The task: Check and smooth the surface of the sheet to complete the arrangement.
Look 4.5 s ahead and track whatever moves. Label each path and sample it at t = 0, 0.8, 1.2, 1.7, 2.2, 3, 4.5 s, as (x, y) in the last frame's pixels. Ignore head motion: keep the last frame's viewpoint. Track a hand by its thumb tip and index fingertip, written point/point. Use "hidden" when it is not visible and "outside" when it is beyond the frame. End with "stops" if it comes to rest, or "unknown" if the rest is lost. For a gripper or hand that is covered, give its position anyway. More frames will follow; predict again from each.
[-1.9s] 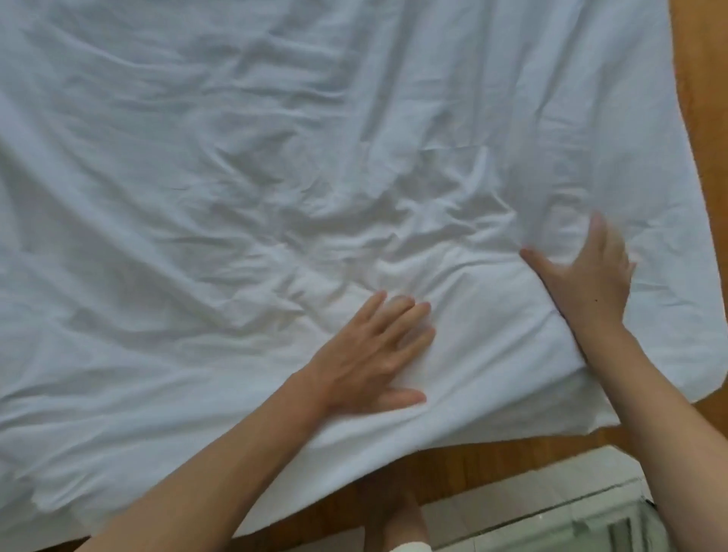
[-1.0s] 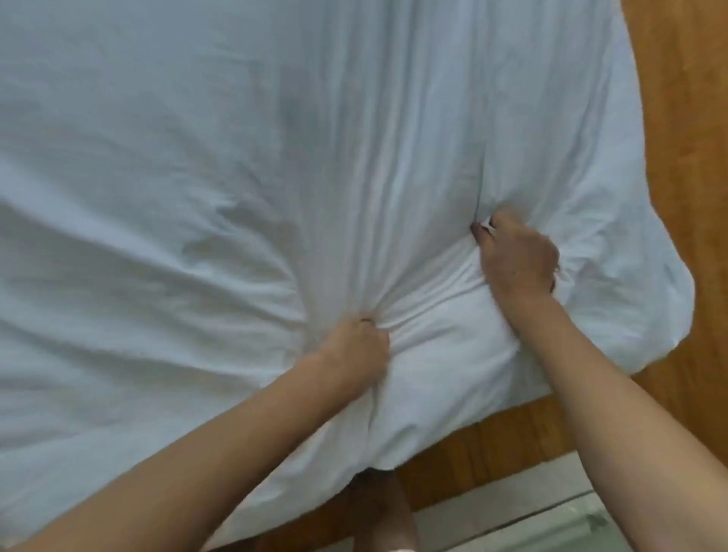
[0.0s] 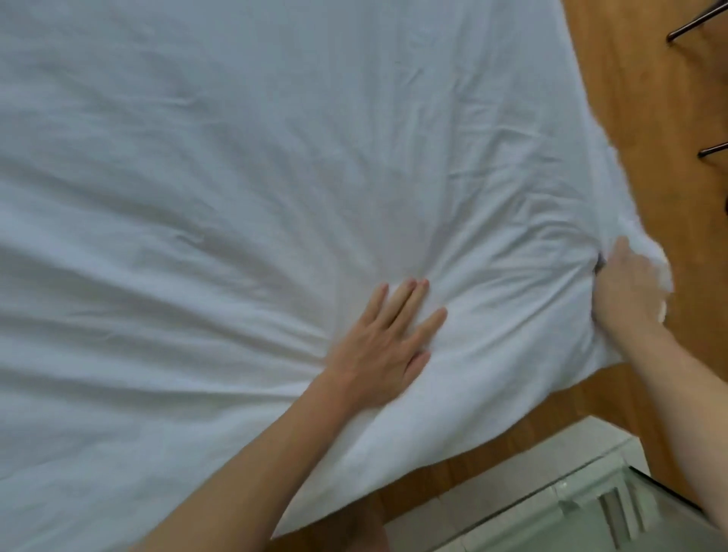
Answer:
white bed sheet: (296, 228) (41, 303) outside outside outside outside outside
left hand: (425, 348)/(434, 308) (22, 403)/(28, 351) outside outside outside outside outside
right hand: (601, 259)/(630, 246) (214, 298)/(276, 262) outside outside outside outside outside

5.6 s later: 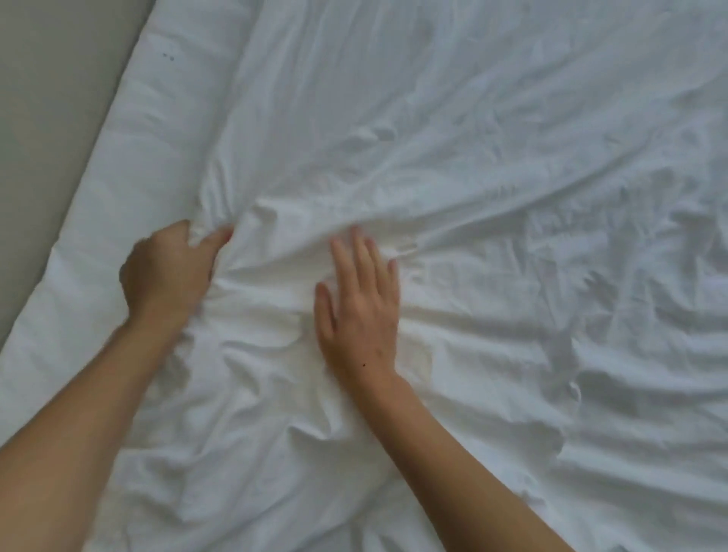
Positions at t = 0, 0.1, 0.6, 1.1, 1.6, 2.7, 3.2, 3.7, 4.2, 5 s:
white bed sheet: (455, 262) (467, 251) (431, 251) (420, 280) (456, 329) (390, 338) (461, 352) (675, 358) (493, 150) (493, 150)
left hand: (211, 221)/(194, 246) (182, 226)/(161, 233) (352, 237)/(347, 195) (160, 322)/(136, 304) (227, 407)/(193, 416) (152, 401)/(112, 385) (154, 390)/(111, 375) outside outside outside
right hand: (322, 285)/(335, 243) (295, 318)/(303, 270) (582, 171)/(617, 161) (157, 355)/(160, 315) (250, 468)/(256, 443) (264, 462)/(269, 407) (503, 466)/(511, 420) outside outside unknown

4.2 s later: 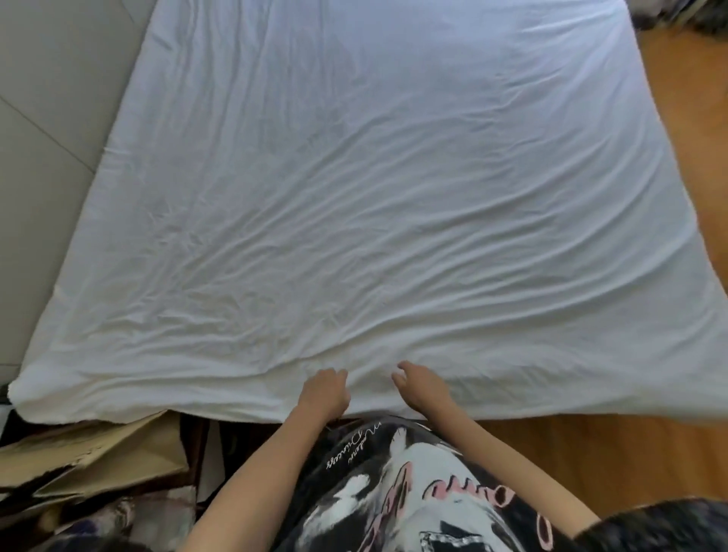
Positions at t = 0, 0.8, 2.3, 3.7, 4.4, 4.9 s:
left hand: (342, 387)/(341, 373) (457, 406)/(451, 395) outside outside outside outside
right hand: (395, 372)/(399, 365) (519, 462)/(514, 456) outside outside outside outside

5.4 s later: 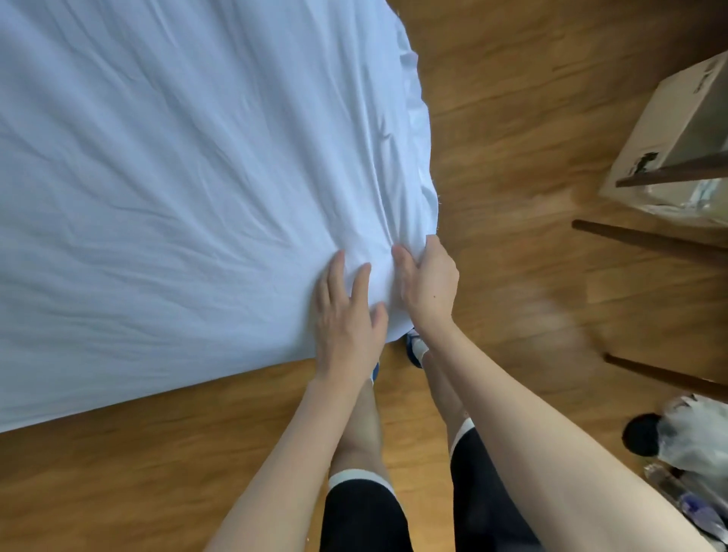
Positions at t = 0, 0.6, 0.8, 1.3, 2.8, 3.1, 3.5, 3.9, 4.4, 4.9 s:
white bed sheet: (205, 188) (234, 191) (236, 196) (225, 197) (227, 201) (226, 197) (217, 201) (203, 202) (206, 207) (212, 201)
left hand: (371, 308)/(363, 272) (400, 302)/(361, 270) (376, 297)/(368, 291) (339, 316)/(329, 265) (330, 349)/(308, 311) (387, 334)/(347, 244) (351, 328)/(368, 273) (338, 370)/(369, 322) (352, 317)/(346, 300) (399, 312)/(392, 263)
right hand: (402, 244)/(419, 265) (384, 263)/(423, 286) (388, 253)/(419, 276) (409, 253)/(415, 242) (380, 249)/(370, 244) (422, 270)/(407, 265) (319, 225)/(369, 180) (302, 253)/(291, 247) (350, 272)/(345, 266) (403, 197)/(420, 150)

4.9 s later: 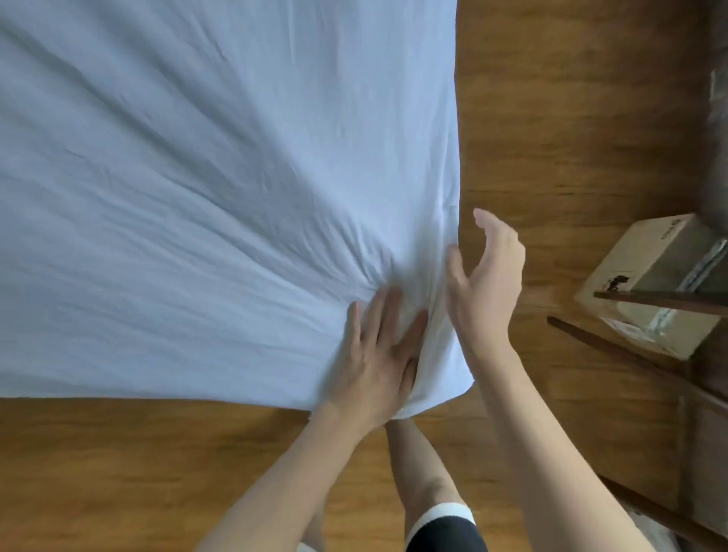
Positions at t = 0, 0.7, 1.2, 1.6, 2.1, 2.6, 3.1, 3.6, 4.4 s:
white bed sheet: (227, 199) (210, 203) (244, 201) (230, 193) (235, 179) (212, 165) (293, 67) outside outside
left hand: (412, 356)/(417, 305) (335, 266)/(301, 238) (348, 254)/(311, 210) (348, 235)/(330, 193) (472, 342)/(427, 277) (436, 351)/(412, 308) (410, 31)/(372, 7) outside outside
right hand: (454, 245)/(480, 209) (378, 204)/(355, 233) (410, 201)/(393, 192) (418, 188)/(445, 174) (392, 70)/(402, 114) (428, 97)/(446, 114) outside/(409, 26) outside outside

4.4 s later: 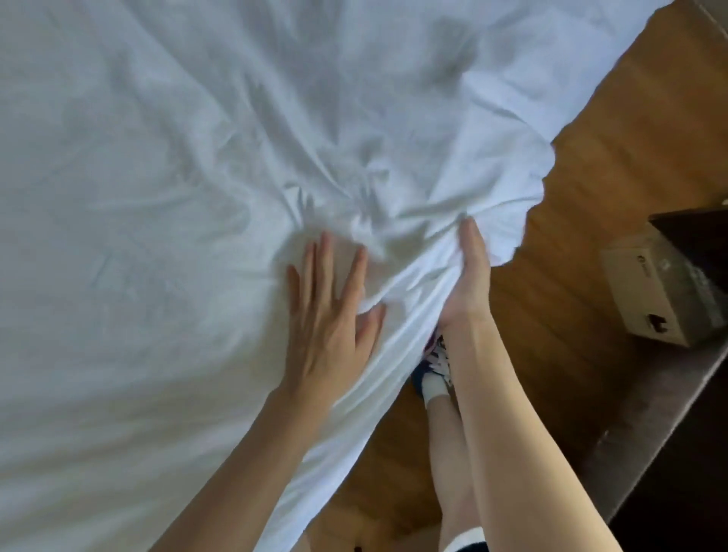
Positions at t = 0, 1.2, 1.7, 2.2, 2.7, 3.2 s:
white bed sheet: (250, 228) outside outside outside outside outside
left hand: (376, 297)/(355, 245) outside (585, 34)/(541, 12) outside outside outside
right hand: (452, 210)/(413, 204) outside unknown

